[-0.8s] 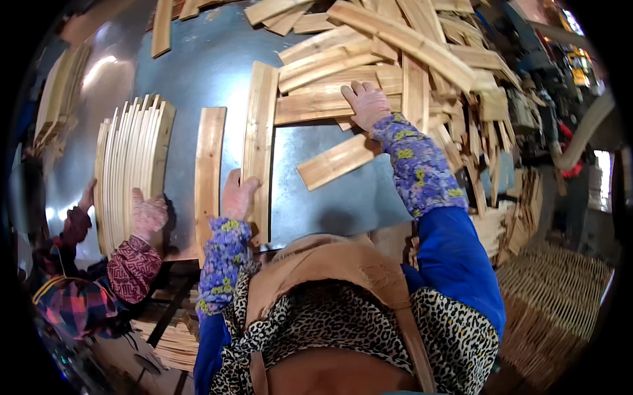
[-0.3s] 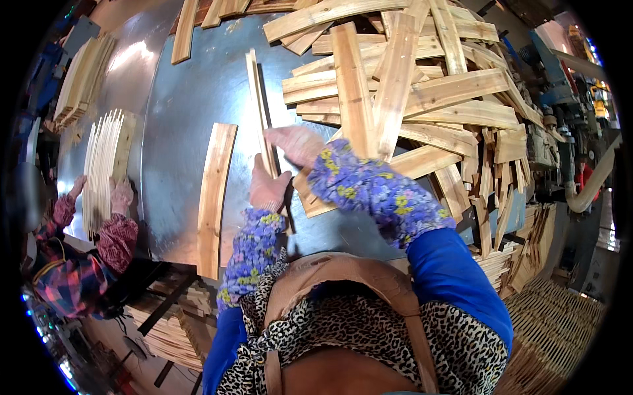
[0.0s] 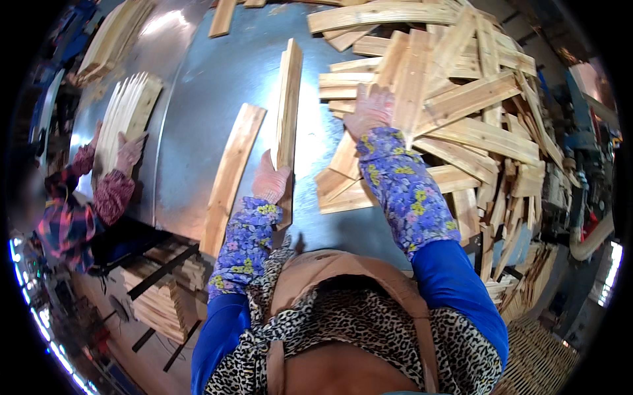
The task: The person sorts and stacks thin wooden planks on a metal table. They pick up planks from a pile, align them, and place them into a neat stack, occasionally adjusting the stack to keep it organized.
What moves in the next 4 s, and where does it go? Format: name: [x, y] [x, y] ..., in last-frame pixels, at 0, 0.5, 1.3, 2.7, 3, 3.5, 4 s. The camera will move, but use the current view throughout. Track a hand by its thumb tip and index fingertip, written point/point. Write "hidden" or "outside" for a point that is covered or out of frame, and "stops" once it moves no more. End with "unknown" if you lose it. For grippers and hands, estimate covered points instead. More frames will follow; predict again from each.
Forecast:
stack of wooden planks: [287, 123] [249, 178] [271, 143] [246, 137] [245, 137] [238, 144] [237, 139]
thin wooden plank: hidden [178, 132] [166, 146] [166, 146] [166, 146] hidden hidden
thin wooden plank: hidden hidden [394, 82] [391, 65] [328, 120] [173, 129] [164, 145]
left hand: [286, 165]/[273, 150] [189, 177]/[181, 161] [267, 177]/[256, 153] [247, 189]/[225, 159] [249, 186]/[224, 157] [165, 175]/[170, 168] [241, 172]/[217, 145]
right hand: [344, 114]/[365, 81] [378, 114]/[392, 92] [363, 133]/[387, 105] [395, 120]/[408, 96] [342, 147]/[349, 127] [311, 147]/[327, 128] [428, 141]/[461, 135]

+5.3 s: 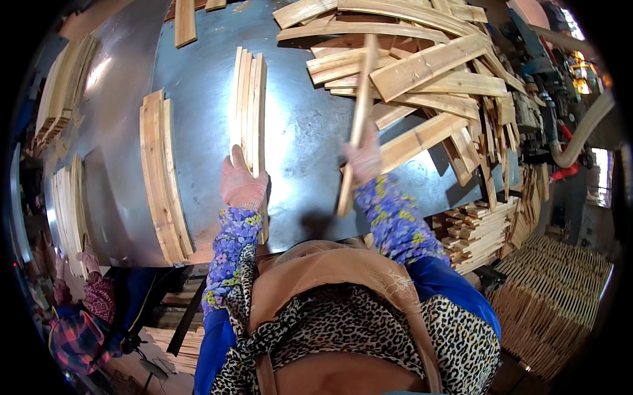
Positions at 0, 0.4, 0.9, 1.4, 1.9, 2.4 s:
stack of wooden planks: [249, 133] [248, 131] [233, 141] [209, 155] [194, 141] [193, 152]
thin wooden plank: hidden [325, 38] [273, 95] hidden hidden hidden
thin wooden plank: [430, 66] [430, 66] [430, 66] [430, 66] [430, 66] [353, 101]
thin wooden plank: hidden [404, 43] [404, 43] [404, 43] [404, 43] [381, 38]
left hand: [262, 173]/[233, 148] [268, 190]/[233, 165] [217, 171]/[238, 156] [192, 196]/[184, 193] [216, 189]/[184, 170] [324, 163]/[304, 137]
right hand: [342, 144]/[361, 119] [336, 80]/[329, 65] [289, 122]/[293, 115] [225, 205]/[230, 173] [291, 130]/[278, 108] [383, 54]/[367, 23]

